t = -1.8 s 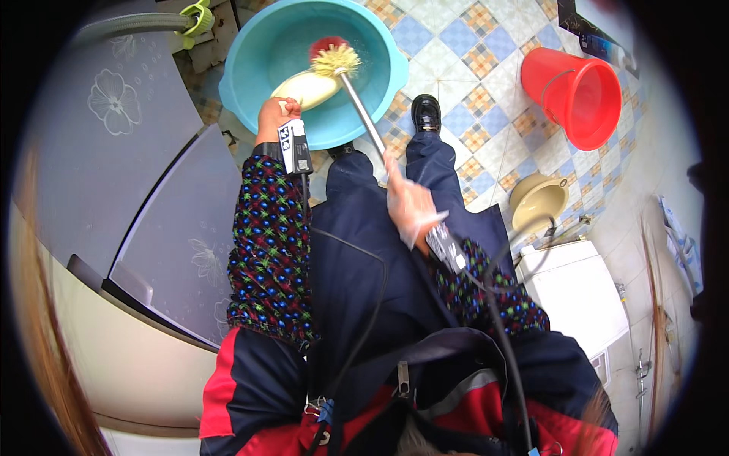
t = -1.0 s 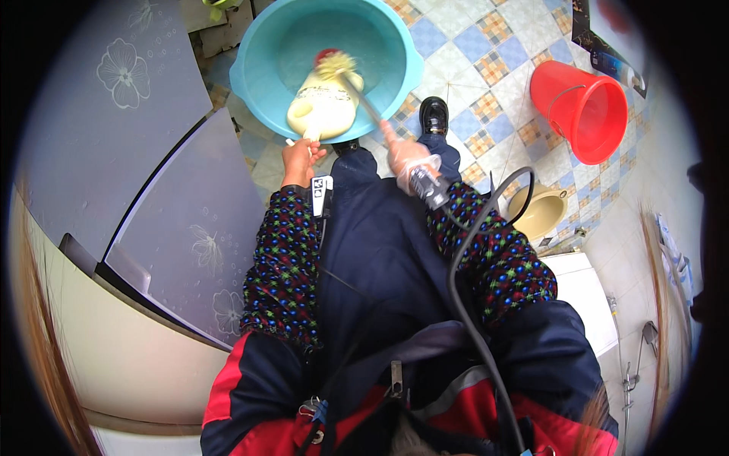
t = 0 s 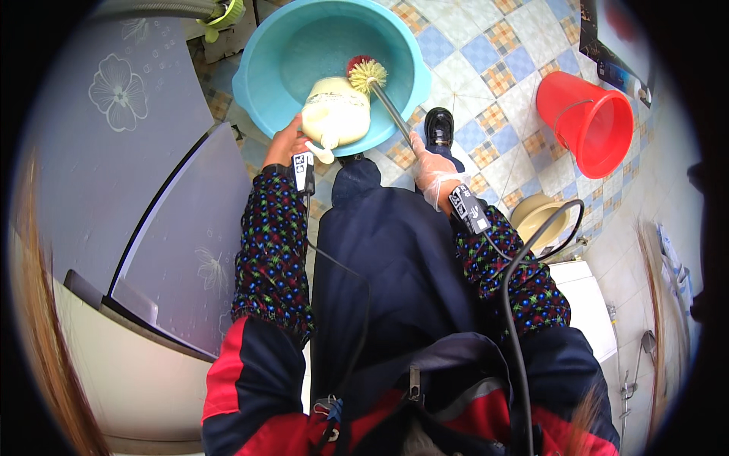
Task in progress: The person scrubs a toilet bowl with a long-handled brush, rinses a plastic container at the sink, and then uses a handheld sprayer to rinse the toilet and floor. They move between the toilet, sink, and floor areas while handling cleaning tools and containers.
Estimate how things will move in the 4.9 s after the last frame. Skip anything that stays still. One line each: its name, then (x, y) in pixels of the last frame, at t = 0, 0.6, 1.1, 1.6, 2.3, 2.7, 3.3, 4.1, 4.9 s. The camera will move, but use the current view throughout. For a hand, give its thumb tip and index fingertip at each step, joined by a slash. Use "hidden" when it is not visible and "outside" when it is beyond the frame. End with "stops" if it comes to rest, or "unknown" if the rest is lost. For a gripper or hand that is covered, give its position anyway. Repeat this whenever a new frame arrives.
pale yellow pump bottle: (336, 113) (313, 129) (290, 151) (292, 155) (299, 155) (298, 152) (300, 136) (314, 158) (308, 164)
long-handled toilet brush: (394, 114) (403, 117) (395, 135) (384, 149) (376, 134) (353, 115) (387, 149) (375, 80) (365, 131)
left hand: (303, 113)/(307, 129) (310, 176)/(302, 163) (291, 201)/(284, 183) (293, 202)/(290, 186) (280, 185)/(275, 174) (278, 182)/(273, 174) (292, 172)/(299, 166) (314, 202)/(330, 193) (301, 207)/(315, 195)
right hand: (429, 171)/(417, 136) (435, 187)/(429, 163) (425, 189)/(421, 169) (411, 207)/(407, 189) (425, 161)/(418, 152) (413, 151)/(402, 142) (425, 188)/(421, 175) (395, 111)/(394, 95) (437, 161)/(424, 140)

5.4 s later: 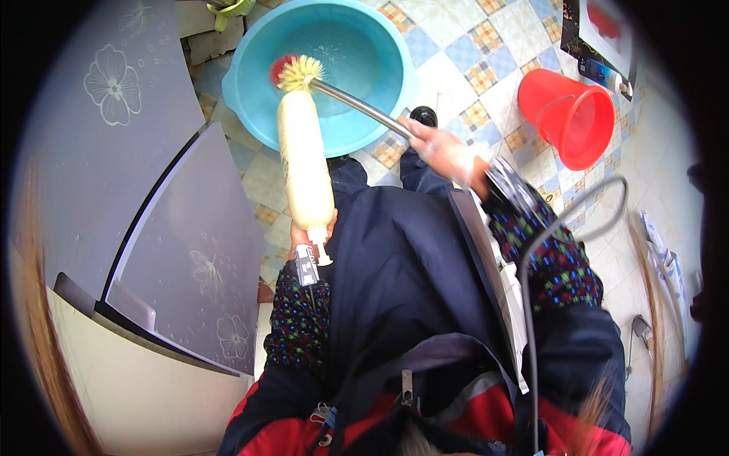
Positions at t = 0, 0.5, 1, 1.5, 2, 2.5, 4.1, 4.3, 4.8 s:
pale yellow pump bottle: (305, 161) (300, 165) (303, 154) (327, 142) (344, 152) hidden (38, 263) (46, 289) (58, 294)
long-handled toilet brush: (360, 107) (366, 112) (383, 86) (366, 107) (198, 376) (198, 376) hidden hidden hidden
left hand: (300, 203)/(316, 194) (301, 208)/(315, 197) (303, 195)/(318, 185) (321, 180)/(332, 171) (300, 187)/(325, 157) unknown
right hand: (405, 137)/(401, 121) (427, 159)/(415, 137) (406, 124)/(404, 107) (422, 131)/(409, 103) (466, 93)/(462, 91) (505, 11)/(495, 11) (34, 251)/(22, 235) unknown

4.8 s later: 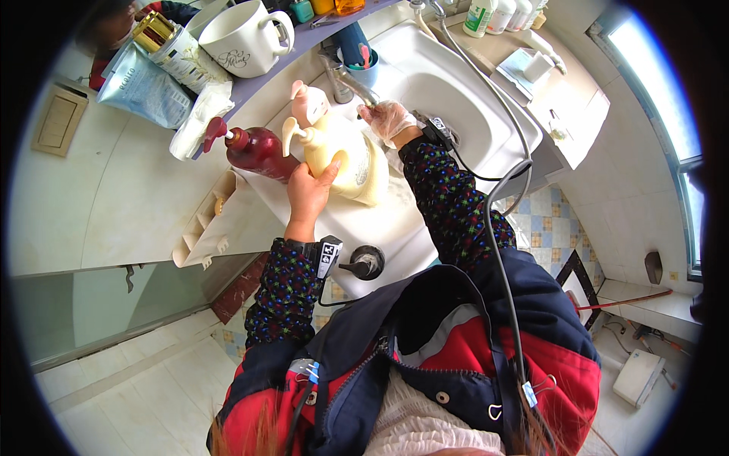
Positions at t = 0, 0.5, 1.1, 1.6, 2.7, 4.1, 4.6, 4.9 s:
pale yellow pump bottle: (345, 160) (360, 173) (374, 162) (387, 160) (381, 162) (385, 169) (384, 153) (387, 164)
left hand: (337, 162)/(324, 165) (347, 171)/(335, 164) (372, 154)/(358, 152) (382, 155)/(360, 158) (376, 138)/(358, 155) (403, 135)/(383, 117) (392, 127)/(378, 112) (389, 130)/(374, 110)
right hand: (367, 112)/(363, 114) (336, 129)/(333, 128) (367, 157)/(365, 134) (402, 145)/(400, 131) (386, 173)/(379, 158) (404, 135)/(411, 117) (400, 157)/(396, 142) (409, 157)/(409, 134)

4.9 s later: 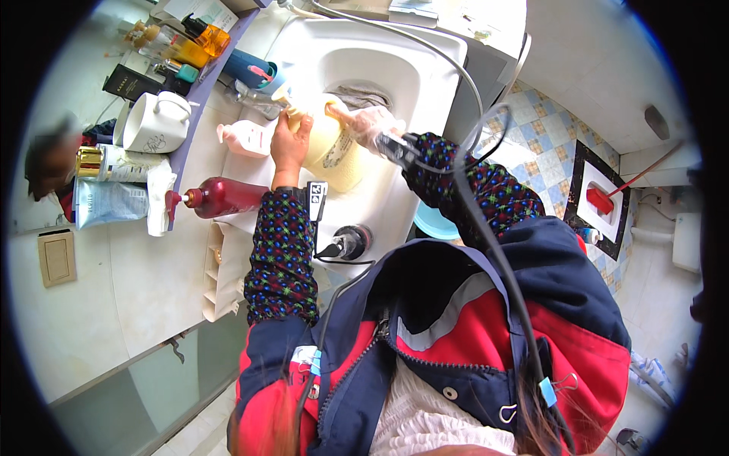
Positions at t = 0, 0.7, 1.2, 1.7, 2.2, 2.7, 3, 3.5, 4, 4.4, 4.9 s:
pale yellow pump bottle: (329, 145) (301, 178) (304, 169) (302, 168) (293, 172) (301, 161) (294, 166) (315, 145) (310, 154) (293, 160) (280, 159)
left hand: (311, 118)/(294, 109) (270, 185)/(256, 180) (275, 172)/(263, 168) (277, 175)/(268, 170) (279, 181)/(266, 172) (284, 173)/(272, 162) (278, 187)/(259, 176) (316, 159)/(286, 129) (293, 156)/(269, 140) (246, 173)/(225, 158) (255, 167)/(222, 157)
right hand: (345, 130)/(337, 111) (360, 139)/(363, 139) (279, 142)/(279, 153) (366, 135)/(371, 139) (285, 146)/(290, 151) (355, 119)/(361, 121) (344, 151)/(348, 149) (354, 120)/(359, 126) (367, 131)/(363, 135) (357, 130)/(351, 138) (364, 156)/(364, 159)

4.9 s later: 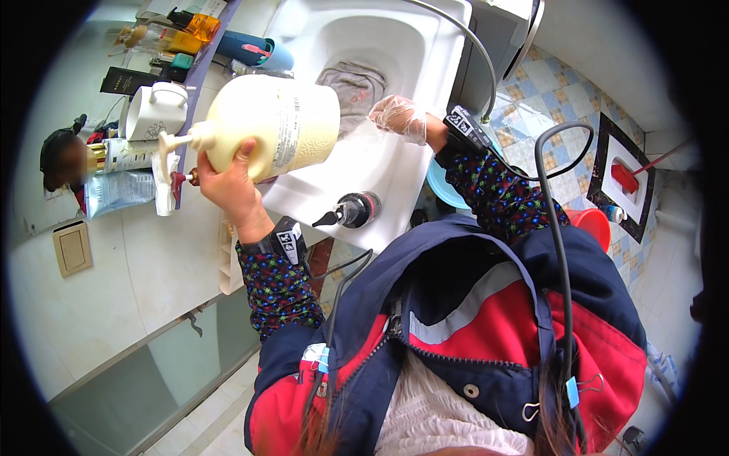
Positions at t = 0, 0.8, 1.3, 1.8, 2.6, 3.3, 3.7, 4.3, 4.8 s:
pale yellow pump bottle: (273, 125) (276, 154) (321, 123) (349, 124) (349, 124) (349, 124) hidden hidden hidden
long-handled toilet brush: hidden hidden (484, 182) (484, 182) (484, 182) (496, 191) (511, 191) (532, 228) (559, 285)
light blue plastic basin: (454, 180) (454, 180) (454, 180) (454, 180) (454, 180) (483, 162) (488, 155) (485, 164) (510, 151)
left hand: (251, 137)/(219, 131) (275, 162)/(238, 159) (311, 121)/(283, 112) (295, 138)/(280, 127) (419, 257)/(416, 264) (440, 190)/(439, 192) (449, 177)/(444, 177) (436, 180)/(435, 186) (501, 138)/(496, 134)
right hand: (371, 121)/(371, 125) (255, 101)/(235, 87) (515, 93)/(515, 85) (545, 254)/(544, 253) (504, 205)/(512, 210) (497, 229)/(499, 228) (496, 237)/(496, 242) (508, 257)/(506, 261) (525, 305)/(522, 309)

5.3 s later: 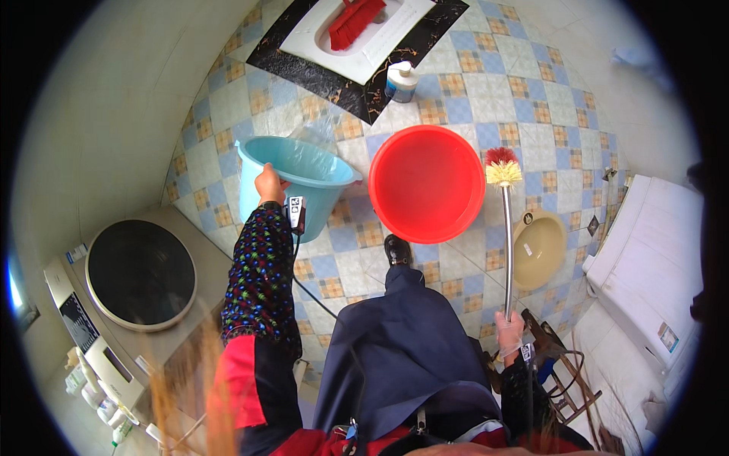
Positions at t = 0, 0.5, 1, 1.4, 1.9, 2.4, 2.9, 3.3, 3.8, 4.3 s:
long-handled toilet brush: (508, 244) (511, 238) (509, 231) (492, 243) (493, 248) (427, 187) (323, 182) (290, 214) (261, 80) (173, 173)
light blue plastic basin: (295, 182) (285, 182) (236, 219) (240, 185) (239, 170) (232, 214) (211, 255) (191, 264) (182, 244) (172, 243)
left hand: (267, 164)/(278, 169) (253, 195)/(246, 203) (188, 205)/(179, 198) (216, 103)/(213, 107) (200, 103)/(198, 106) (208, 257)/(206, 262) (227, 303)/(234, 307) (227, 329)/(232, 329) (231, 315)/(238, 317) (230, 281)/(236, 282)
right hand: (498, 313)/(500, 320) (497, 307)/(502, 316) (485, 304)/(489, 314) (466, 319)/(468, 329) (458, 319)/(461, 328) (458, 273)/(463, 274) (381, 214)/(378, 196) (304, 206)/(293, 210) (294, 96)/(286, 85) (191, 146)/(182, 153)

